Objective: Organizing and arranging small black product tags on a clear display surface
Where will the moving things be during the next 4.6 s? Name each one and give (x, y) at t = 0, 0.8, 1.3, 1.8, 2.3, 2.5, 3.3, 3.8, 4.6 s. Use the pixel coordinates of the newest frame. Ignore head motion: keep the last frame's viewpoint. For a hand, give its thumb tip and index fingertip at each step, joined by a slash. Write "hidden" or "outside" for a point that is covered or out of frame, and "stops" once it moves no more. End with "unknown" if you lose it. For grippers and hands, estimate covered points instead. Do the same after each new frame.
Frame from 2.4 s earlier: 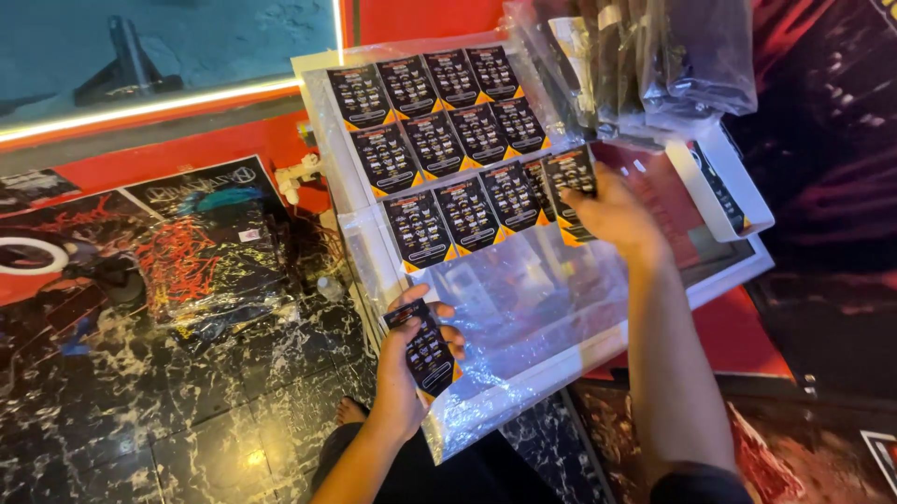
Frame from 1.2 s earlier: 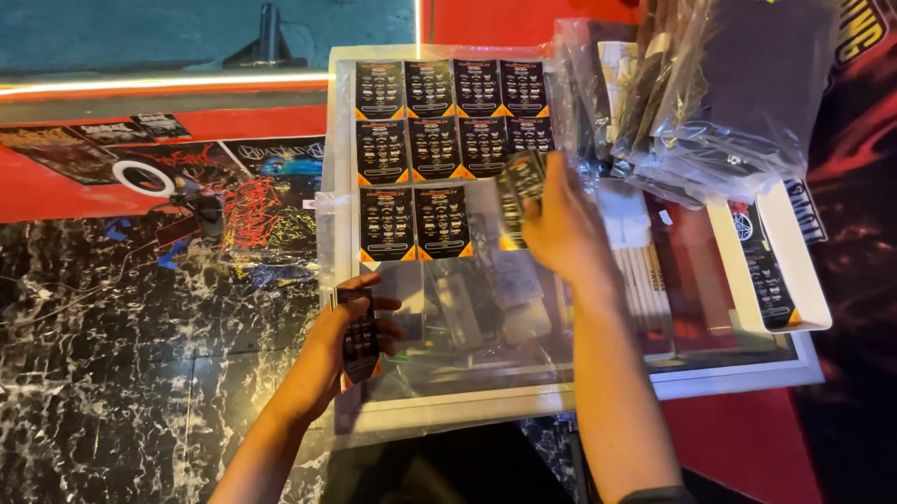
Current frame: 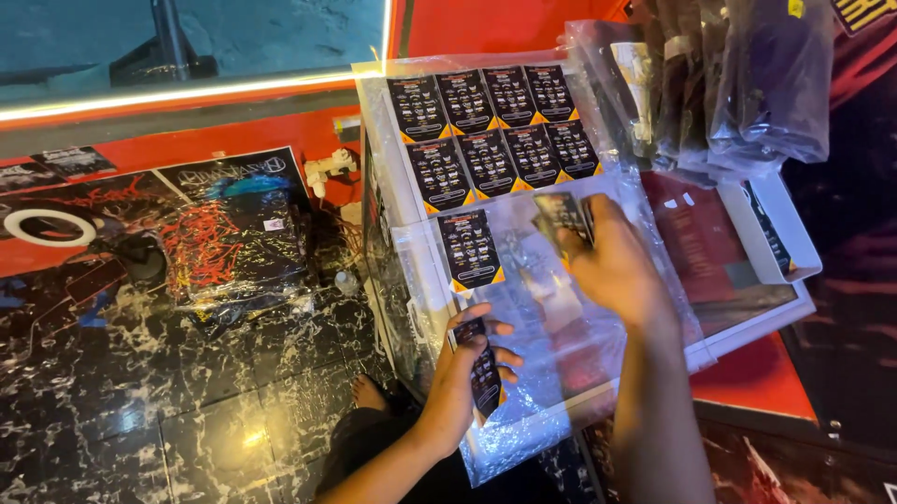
stack of black product tags: (476, 368) (473, 370) (483, 370) (499, 364) (500, 366) (497, 364) (493, 363) (492, 364) (477, 213)
small bunch of black product tags: (563, 221) (515, 236) (586, 143) (596, 126) (562, 131) (570, 137) (566, 115) (530, 149) (516, 170)
left hand: (481, 336)/(491, 310) (480, 341)/(489, 313) (493, 338)/(501, 315) (505, 330)/(509, 310) (505, 330)/(512, 309) (504, 329)/(509, 309) (501, 326)/(508, 308) (499, 328)/(504, 308) (498, 223)/(467, 190)
right hand: (567, 232)/(581, 225) (547, 275)/(533, 185) (575, 153)/(570, 141) (593, 143)/(597, 126) (556, 139)/(588, 121) (543, 156)/(596, 120) (564, 147)/(574, 106) (526, 153)/(544, 138) (503, 166)/(532, 138)

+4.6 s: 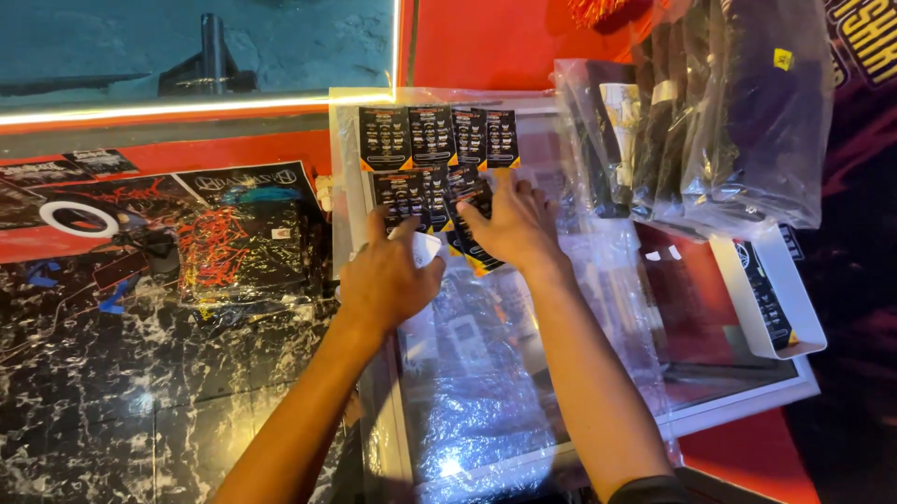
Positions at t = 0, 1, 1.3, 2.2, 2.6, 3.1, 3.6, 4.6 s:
stack of black product tags: (423, 252) (395, 186) (407, 179) (451, 180) (443, 169) (392, 165) (487, 216) (506, 232)
small bunch of black product tags: (474, 210) (536, 163) (531, 159) (462, 108) (435, 106) (479, 154) (479, 166) (496, 190)
left hand: (440, 265)/(419, 226) (413, 203)/(388, 152) (424, 196)/(400, 142) (462, 195)/(444, 153) (461, 180)/(436, 141) (367, 113)/(400, 104) (492, 168)/(500, 178) (458, 171)/(527, 183)
right hand: (457, 205)/(496, 178) (553, 210)/(564, 159) (545, 203)/(544, 174) (463, 130)/(477, 113) (438, 131)/(452, 93) (502, 207)/(500, 154) (489, 210)/(514, 162) (508, 307)/(512, 246)

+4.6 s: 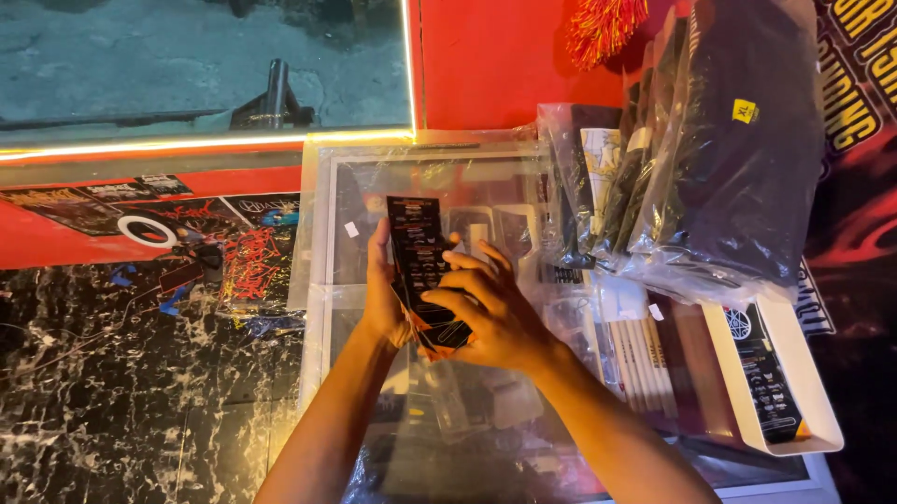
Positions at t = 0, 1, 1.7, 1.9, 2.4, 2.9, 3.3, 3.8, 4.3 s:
stack of black product tags: (426, 280) (452, 293) (475, 275) (463, 284) (447, 260) stops
small bunch of black product tags: (418, 238) hidden hidden hidden (538, 225) stops
left hand: (382, 217)/(458, 231) (459, 253)/(482, 259) (473, 261)/(470, 225) (484, 261)/(482, 279) (452, 256)/(446, 254) (462, 251)/(460, 253) (462, 253)/(460, 257) (470, 250)/(465, 258) (459, 247)/(455, 250)
right hand: (420, 357)/(426, 295) (428, 348)/(453, 287) (453, 318)/(480, 274) (444, 339)/(467, 277) (494, 249)/(494, 259) (548, 215)/(541, 214) (539, 193)/(531, 202) (562, 231)/(558, 230) (550, 221)/(547, 216)

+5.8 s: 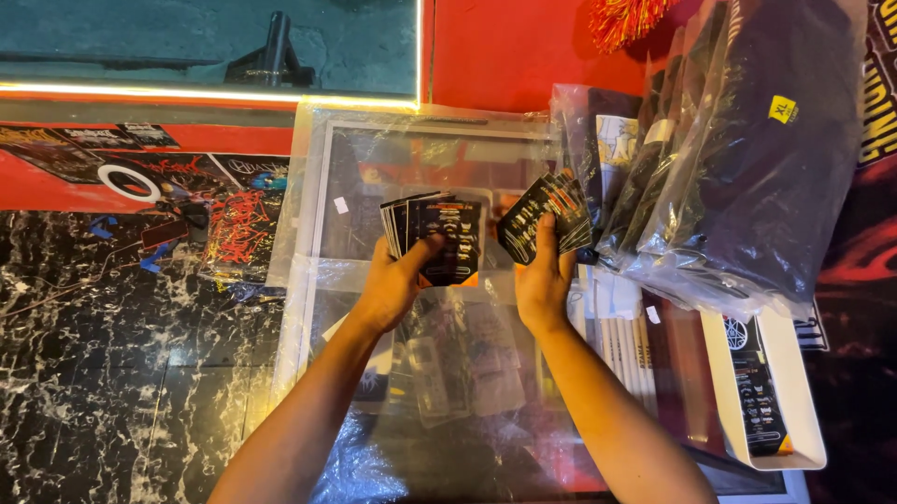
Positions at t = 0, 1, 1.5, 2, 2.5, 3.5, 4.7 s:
stack of black product tags: (435, 239) (440, 237) (440, 243) (440, 241) (434, 256) (447, 265) (450, 269)
small bunch of black product tags: (547, 217) (531, 222) (514, 225) (501, 250) (521, 258) (508, 250) hidden
left hand: (456, 226)/(451, 238) (457, 225)/(448, 242) (460, 240)/(449, 249) (456, 234)/(452, 238) (441, 267)/(453, 241) (458, 275)/(476, 243) (453, 242)/(481, 258)
right hand: (540, 237)/(553, 230) (530, 215)/(539, 208) (489, 225)/(492, 202) (494, 252)/(508, 215) (513, 250)/(508, 211) (482, 260)/(494, 206) (458, 256)/(485, 224)

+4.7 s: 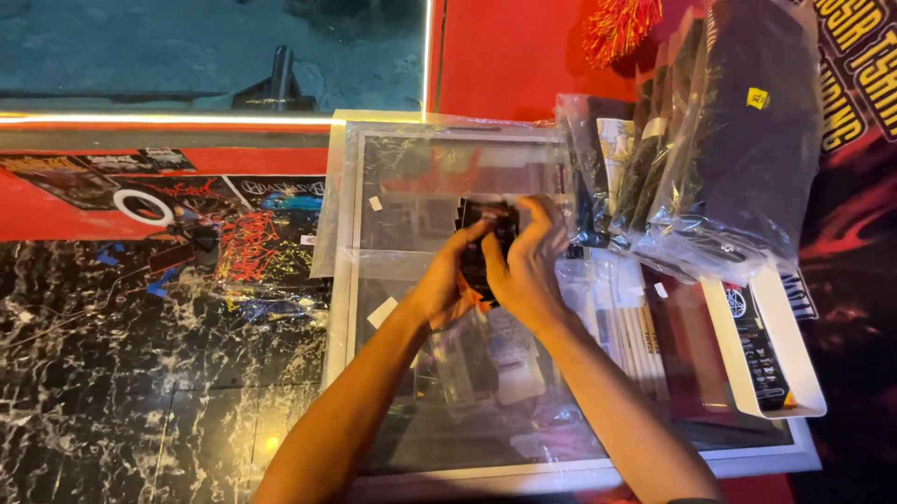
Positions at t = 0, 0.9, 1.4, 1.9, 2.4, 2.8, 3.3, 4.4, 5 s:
stack of black product tags: (484, 249) (492, 268) (493, 274) (429, 206) (400, 222) (410, 225) stops
black product tag with white back: hidden hidden hidden hidden hidden (438, 220) (505, 229) (536, 266) (528, 267)
left hand: (485, 226)/(507, 244) (511, 227)/(509, 214) (502, 233)/(500, 220) (346, 171)/(373, 161) (303, 164)/(313, 142) (400, 183)/(391, 159) (489, 238)/(492, 227) (501, 266)/(533, 265) (506, 259)/(521, 252)
right hand: (490, 238)/(516, 205) (479, 319)/(498, 264) (484, 324)/(501, 268) (434, 256)/(436, 204) (420, 262)/(400, 238) (460, 237)/(452, 229) (555, 252)/(540, 222) (565, 249)/(547, 259) (557, 258)/(540, 262)

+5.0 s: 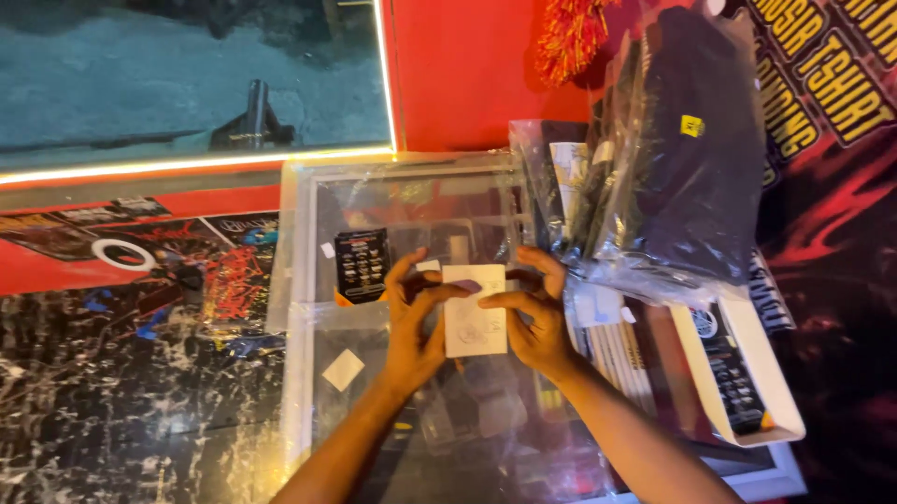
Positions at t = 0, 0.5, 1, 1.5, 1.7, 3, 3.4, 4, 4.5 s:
black product tag with white back: (474, 309) (472, 310) (477, 272) (473, 284) (480, 277) (474, 285) (471, 280) (464, 278) (453, 271)
left hand: (450, 303)/(463, 295) (452, 297)/(468, 298) (453, 293)/(459, 275) (439, 298)/(456, 262) (444, 304)/(453, 281) (428, 305)/(460, 286) (443, 288)/(458, 269) (441, 290)/(452, 267) (434, 289)/(437, 260)
right hand: (506, 295)/(487, 302) (501, 298)/(480, 303) (503, 292)/(506, 263) (505, 283)/(490, 274) (508, 284)/(501, 287) (505, 288)/(496, 295) (507, 297)/(507, 263) (499, 288)/(498, 247) (493, 295)/(480, 263)

